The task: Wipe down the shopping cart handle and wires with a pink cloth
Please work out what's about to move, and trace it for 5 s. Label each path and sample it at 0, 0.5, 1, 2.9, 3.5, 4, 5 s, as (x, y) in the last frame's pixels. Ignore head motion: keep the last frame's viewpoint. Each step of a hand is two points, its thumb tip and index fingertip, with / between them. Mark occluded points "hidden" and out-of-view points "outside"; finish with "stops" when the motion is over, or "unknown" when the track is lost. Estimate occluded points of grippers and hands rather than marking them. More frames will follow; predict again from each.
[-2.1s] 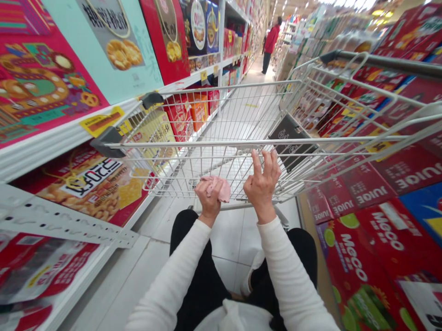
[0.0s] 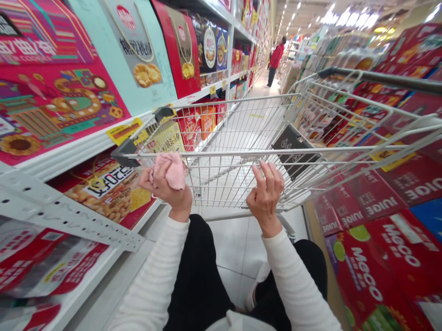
pink cloth: (171, 171) (166, 162) (195, 163) hidden (205, 202) (201, 214) (183, 191)
left hand: (177, 168)/(172, 161) (170, 162)/(165, 151) (194, 166)/(195, 153) unknown
right hand: (259, 188)/(251, 166) (252, 169)/(243, 147) (252, 170)/(244, 147) (251, 173)/(243, 151) stops

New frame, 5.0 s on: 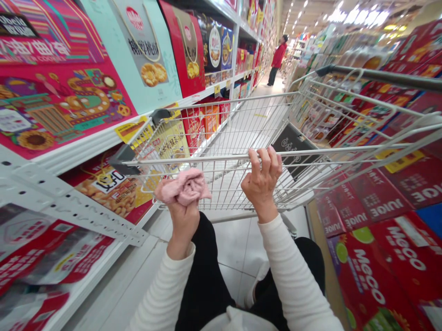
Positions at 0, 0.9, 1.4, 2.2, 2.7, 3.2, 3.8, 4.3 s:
pink cloth: (186, 187) (196, 178) (199, 185) (182, 172) (200, 175) (208, 170) (204, 183) (207, 196)
left hand: (197, 191)/(180, 184) (200, 185)/(201, 180) (189, 196)/(200, 192) (184, 178)/(181, 175) (200, 183)/(205, 179) (211, 178)/(215, 174) (208, 189)/(210, 189) unknown
right hand: (255, 172)/(247, 151) (254, 172)/(247, 149) (254, 173)/(247, 151) (254, 171)/(246, 149) (255, 172)/(247, 149) (243, 173)/(235, 147) (233, 185)/(224, 165) (212, 194)/(213, 190)

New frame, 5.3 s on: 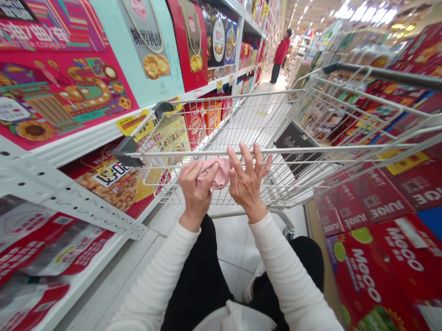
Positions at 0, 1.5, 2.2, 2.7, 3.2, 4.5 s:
pink cloth: (213, 173) (205, 179) (205, 181) (205, 183) hidden (211, 181)
left hand: (209, 178)/(217, 170) (204, 181)/(206, 178) (206, 186)/(209, 183) (208, 187)/(208, 185) unknown
right hand: (231, 169)/(228, 147) (235, 178)/(235, 160) (236, 175)/(234, 157) stops

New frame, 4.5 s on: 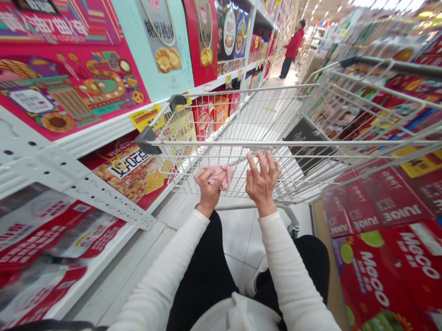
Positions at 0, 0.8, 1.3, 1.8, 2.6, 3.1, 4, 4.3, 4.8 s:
pink cloth: (220, 176) (194, 169) (199, 157) (193, 163) (184, 171) (211, 175) (214, 184) (210, 179) (197, 179)
metal wire shopping cart: (285, 141) (274, 144) stops
left hand: (219, 176)/(222, 173) (193, 171)/(194, 165) (195, 160)/(199, 150) unknown
right hand: (248, 170)/(246, 154) (223, 168)/(223, 149) (222, 168)/(219, 144) (224, 168)/(221, 146) (228, 171)/(227, 147) (229, 174)/(228, 147) stops

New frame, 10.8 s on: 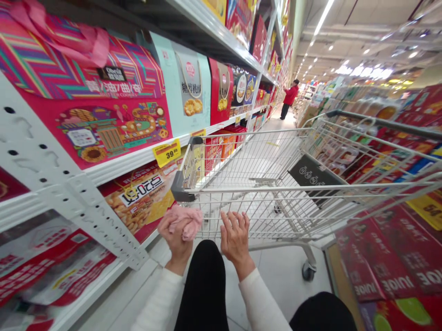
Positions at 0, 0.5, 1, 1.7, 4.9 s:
pink cloth: (185, 222) hidden hidden (199, 240) (232, 209)
metal wire shopping cart: (290, 184) (291, 184) (290, 186) (288, 185) (292, 169)
right hand: (223, 227)/(220, 214) (223, 227)/(220, 215) (224, 227)/(222, 217) (224, 228)/(223, 216) (297, 225)/(275, 214)

